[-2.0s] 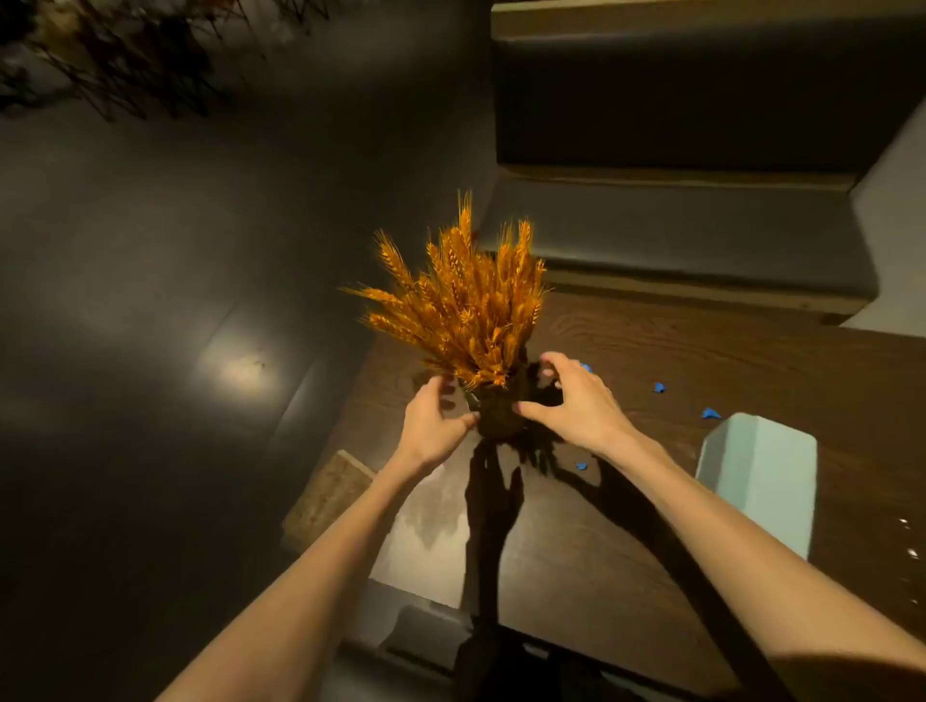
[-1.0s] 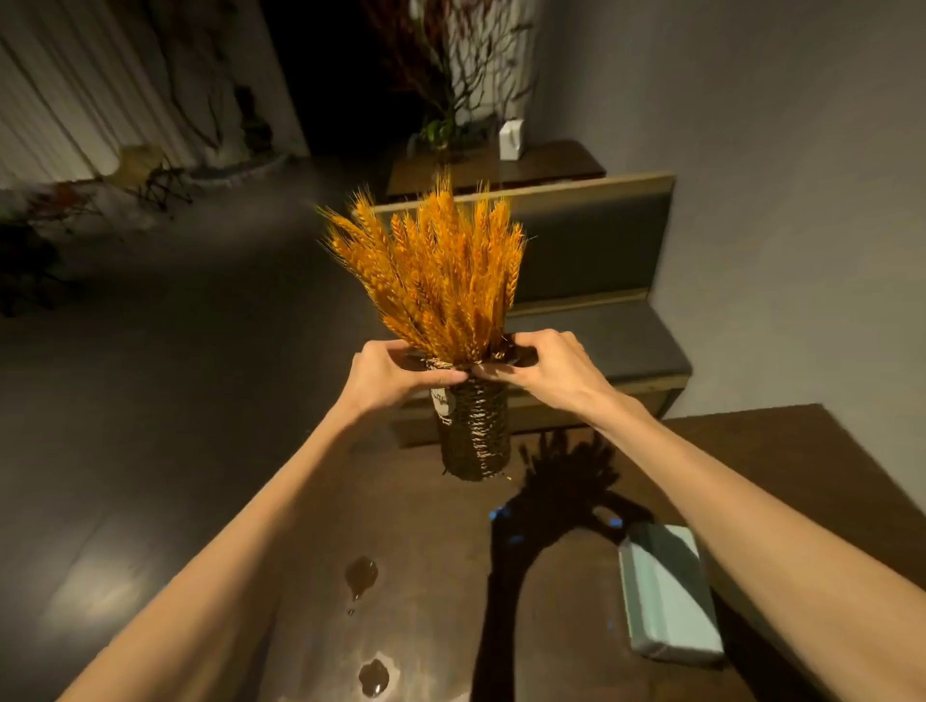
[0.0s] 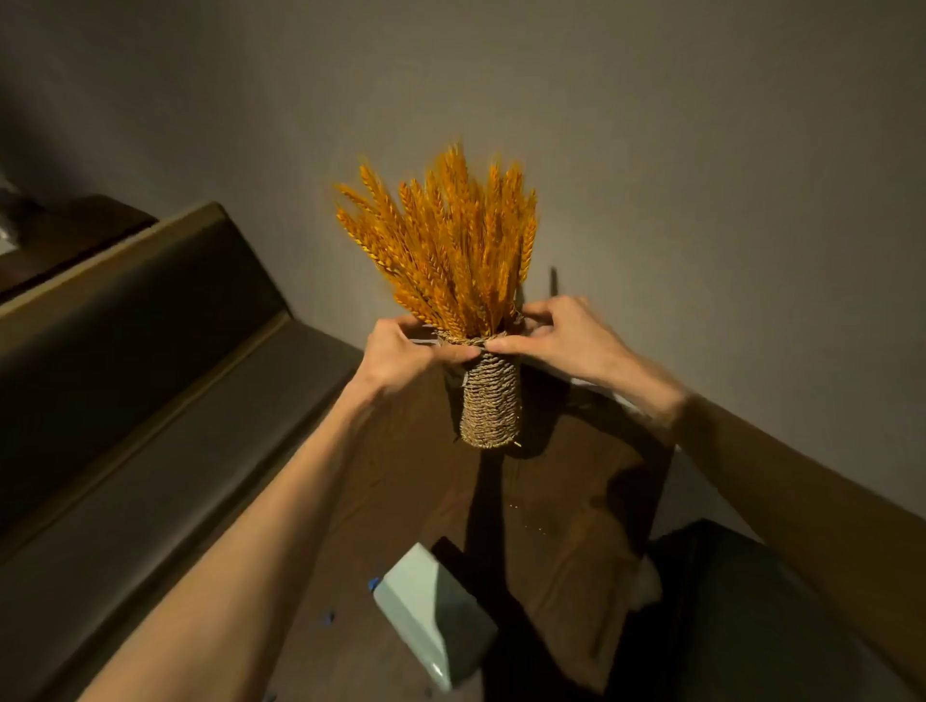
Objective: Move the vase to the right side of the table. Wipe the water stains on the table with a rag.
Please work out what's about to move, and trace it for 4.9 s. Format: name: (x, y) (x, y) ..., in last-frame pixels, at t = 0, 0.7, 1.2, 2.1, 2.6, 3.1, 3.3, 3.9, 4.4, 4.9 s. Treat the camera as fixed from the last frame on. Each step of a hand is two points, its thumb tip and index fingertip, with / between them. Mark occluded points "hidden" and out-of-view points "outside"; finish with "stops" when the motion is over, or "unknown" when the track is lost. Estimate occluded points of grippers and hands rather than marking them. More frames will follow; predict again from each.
woven vase of orange wheat: (480, 347) (541, 376) (542, 381) (545, 373) stops
left hand: (477, 352)/(460, 332) (542, 378)/(527, 365) (545, 392)/(522, 364) (403, 475)/(379, 424) outside/(225, 644) outside outside outside outside outside
right hand: (486, 342)/(503, 334) (549, 373)/(571, 351) (552, 382)/(577, 355) (416, 452)/(416, 407) (257, 667)/(250, 600) outside outside outside outside outside

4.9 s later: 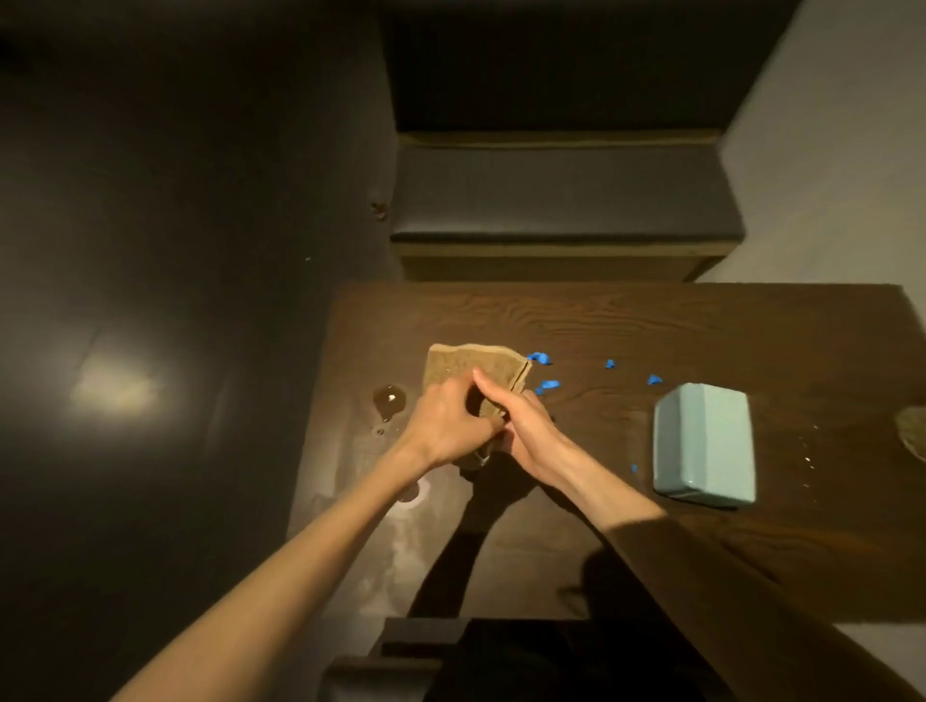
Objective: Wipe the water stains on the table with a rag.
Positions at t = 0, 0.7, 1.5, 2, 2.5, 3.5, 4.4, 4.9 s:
tan folded rag: (477, 384) outside outside outside (918, 378) outside (869, 375) (844, 417)
left hand: (496, 419)/(496, 392) (852, 441)/(867, 445) (827, 473)/(830, 468) (828, 421)/(835, 423) (791, 384)/(803, 384) (787, 389)/(797, 391) (772, 350)/(778, 355) (778, 377)/(784, 378)
right hand: (473, 374)/(464, 376) outside (846, 518)/(885, 533) (847, 456)/(868, 470) (832, 379)/(853, 372) (852, 428)/(882, 420) (790, 390)/(779, 371) (781, 450)/(762, 421)

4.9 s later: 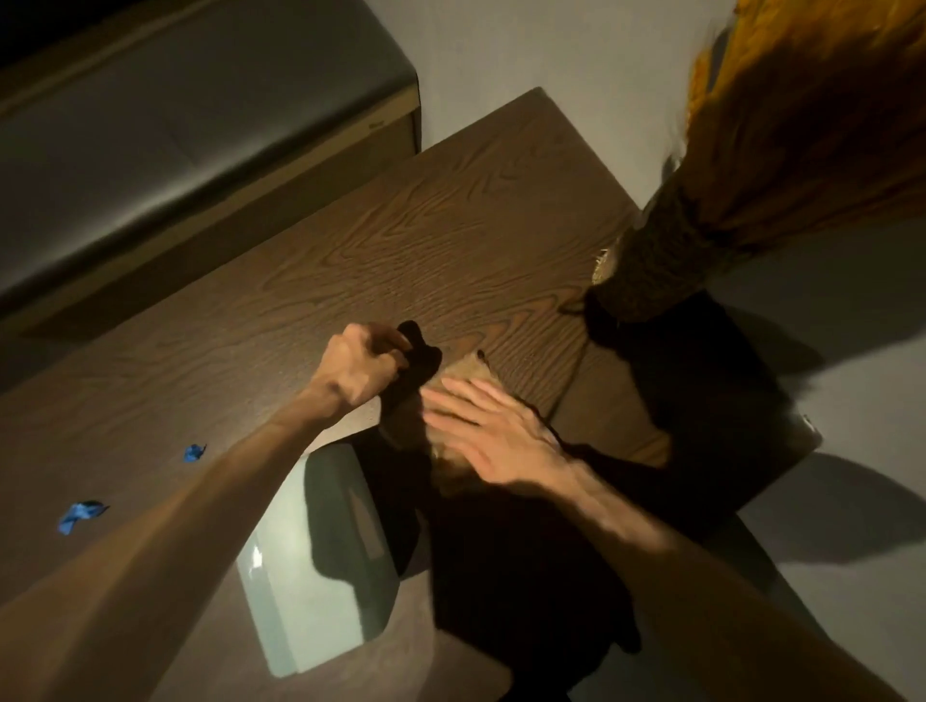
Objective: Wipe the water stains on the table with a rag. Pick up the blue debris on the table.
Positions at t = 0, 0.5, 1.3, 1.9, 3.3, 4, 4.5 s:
tan folded rag: (456, 412) (442, 366) (480, 473) (290, 386) (137, 427) (65, 458) (113, 460)
small blue scrap: (192, 453) (192, 453) (192, 453) (192, 453) (199, 461) (83, 550) hidden
left hand: (395, 357)/(410, 348) (362, 370)/(381, 361) (301, 440)/(328, 427) (260, 476)/(256, 438) (181, 488)/(172, 473) (65, 587)/(76, 578) (18, 597)/(16, 589)
right hand: (457, 442)/(427, 410) (438, 404)/(404, 367) (477, 489)/(468, 436) (292, 359)/(257, 331) (127, 398)/(86, 372) (69, 441)/(34, 411) (104, 439)/(82, 413)

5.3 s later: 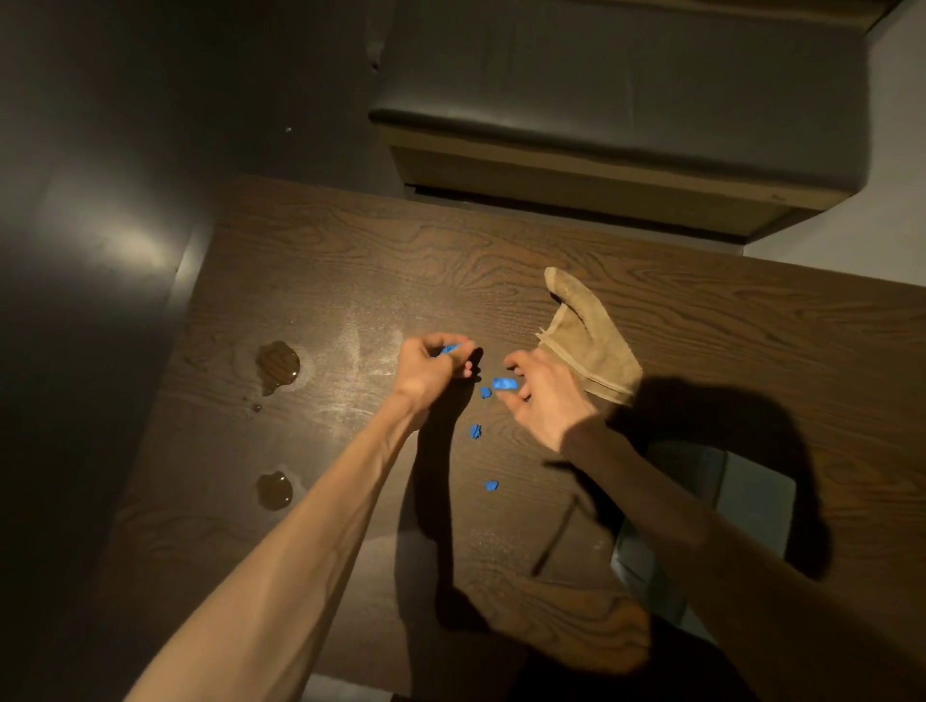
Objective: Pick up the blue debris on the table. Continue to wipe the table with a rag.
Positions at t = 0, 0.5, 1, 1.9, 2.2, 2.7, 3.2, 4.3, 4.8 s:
tan folded rag: (590, 343) (590, 343) (590, 343) (573, 325) (538, 387) (503, 396) (419, 510) (291, 485) (377, 372)
large curved blue scrap: (449, 349) (438, 386) (426, 425) hidden hidden hidden hidden hidden hidden
elongated blue scrap: (505, 384) (484, 393) hidden hidden hidden hidden hidden hidden hidden
left hand: (469, 349)/(470, 350) (438, 410)/(453, 415) (450, 427)/(448, 431) (450, 419)/(429, 453) (412, 426)/(391, 465) (403, 427)/(372, 457) (358, 506)/(323, 537) (180, 564)/(156, 611) (163, 502)/(128, 551)
right hand: (503, 393)/(506, 367) (484, 401)/(480, 386) (491, 484)/(489, 468) (549, 330)/(594, 282) (520, 411)/(501, 355) (539, 444)/(503, 395) (430, 548)/(403, 503) (259, 503)/(250, 469) (359, 355)/(309, 360)

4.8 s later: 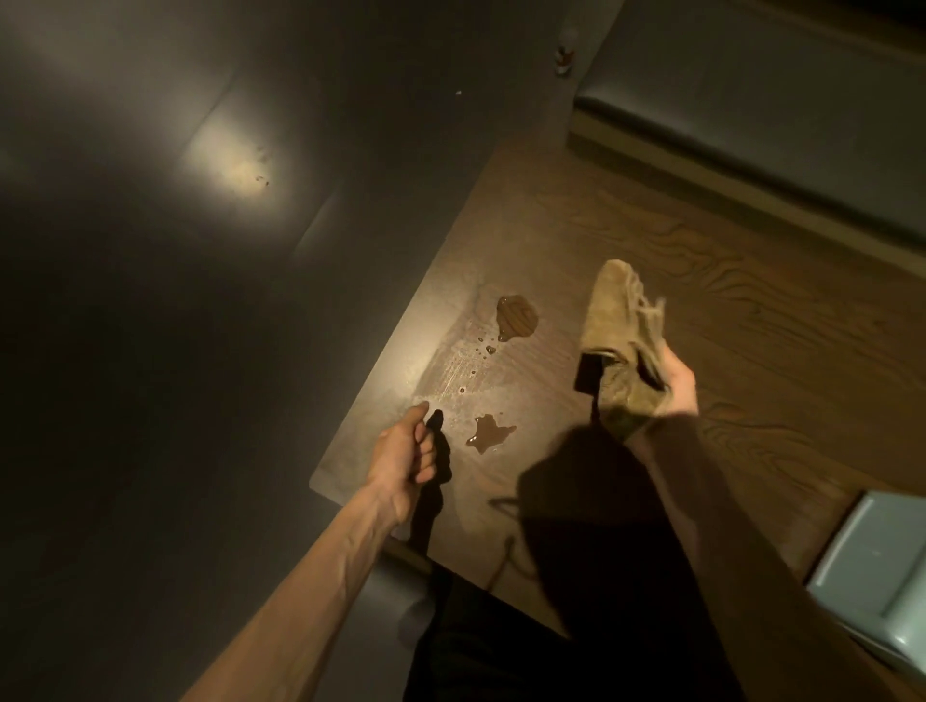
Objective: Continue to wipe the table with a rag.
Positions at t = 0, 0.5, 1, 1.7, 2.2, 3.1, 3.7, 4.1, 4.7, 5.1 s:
tan folded rag: (625, 347) (607, 259) (518, 306) (433, 352) (458, 383) (422, 398) (448, 451) (456, 434) (420, 447) (528, 453)
left hand: (428, 407)/(415, 440) (418, 364)/(400, 393) (427, 376)/(410, 405) (367, 410)/(359, 436) (388, 448)/(385, 485) (373, 460)/(370, 494) (386, 488)/(387, 522) (372, 501)/(370, 540) (376, 502)/(372, 536) (405, 498)/(402, 534)
right hand: (648, 329)/(614, 320) (608, 241)/(615, 248) (479, 299)/(505, 268) (383, 378)/(393, 335) (436, 386)/(422, 374) (387, 412)/(375, 378) (435, 458)/(407, 449) (523, 385)/(509, 350) (419, 482)/(407, 446) (514, 480)/(520, 454)

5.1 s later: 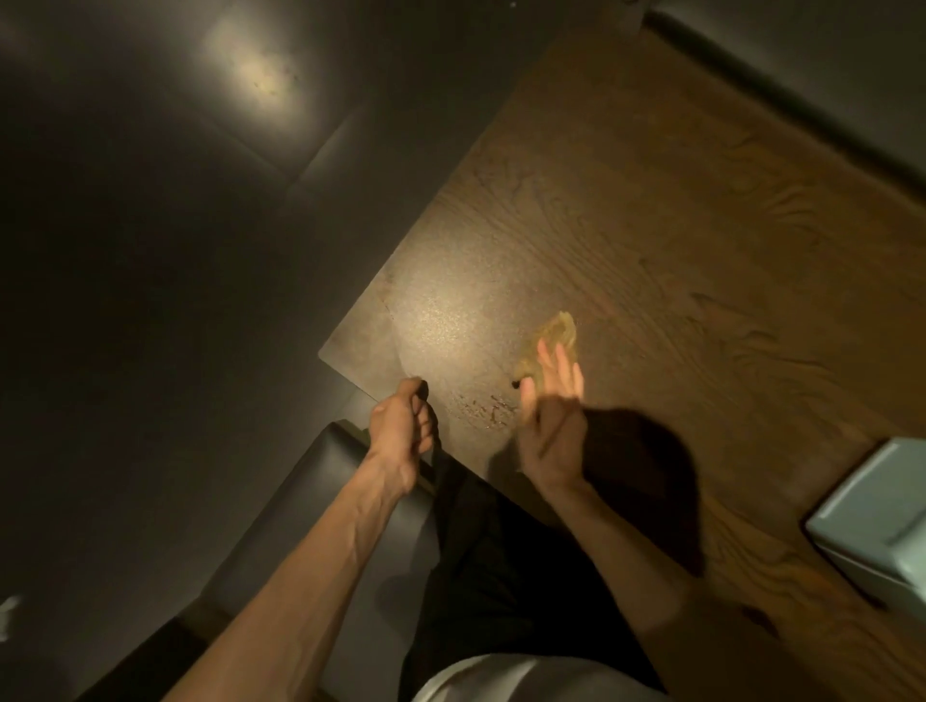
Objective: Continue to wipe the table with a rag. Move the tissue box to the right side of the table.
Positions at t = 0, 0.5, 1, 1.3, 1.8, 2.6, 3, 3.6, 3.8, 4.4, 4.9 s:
tan folded rag: (550, 358) (540, 358) (502, 389) (670, 329) (632, 319) (573, 305) (430, 370) (401, 317) (421, 327) (463, 348) (463, 348)
left hand: (419, 381)/(414, 409) (415, 387)/(411, 412) (480, 383)/(460, 424) (536, 387)/(520, 411) (645, 404)/(665, 424) (449, 372)/(429, 399) (413, 394)/(395, 427) (369, 343)/(360, 372) (394, 300)/(400, 329) (574, 250)/(592, 275) (884, 315)/(888, 355)
right hand: (533, 381)/(542, 357) (548, 397)/(535, 349) (519, 432)/(488, 384) (667, 381)/(666, 327) (606, 461)/(593, 443) (538, 331)/(536, 310) (428, 415)/(413, 391) (394, 367)/(383, 321) (440, 347)/(422, 306) (618, 323)/(605, 311) outside/(924, 402)

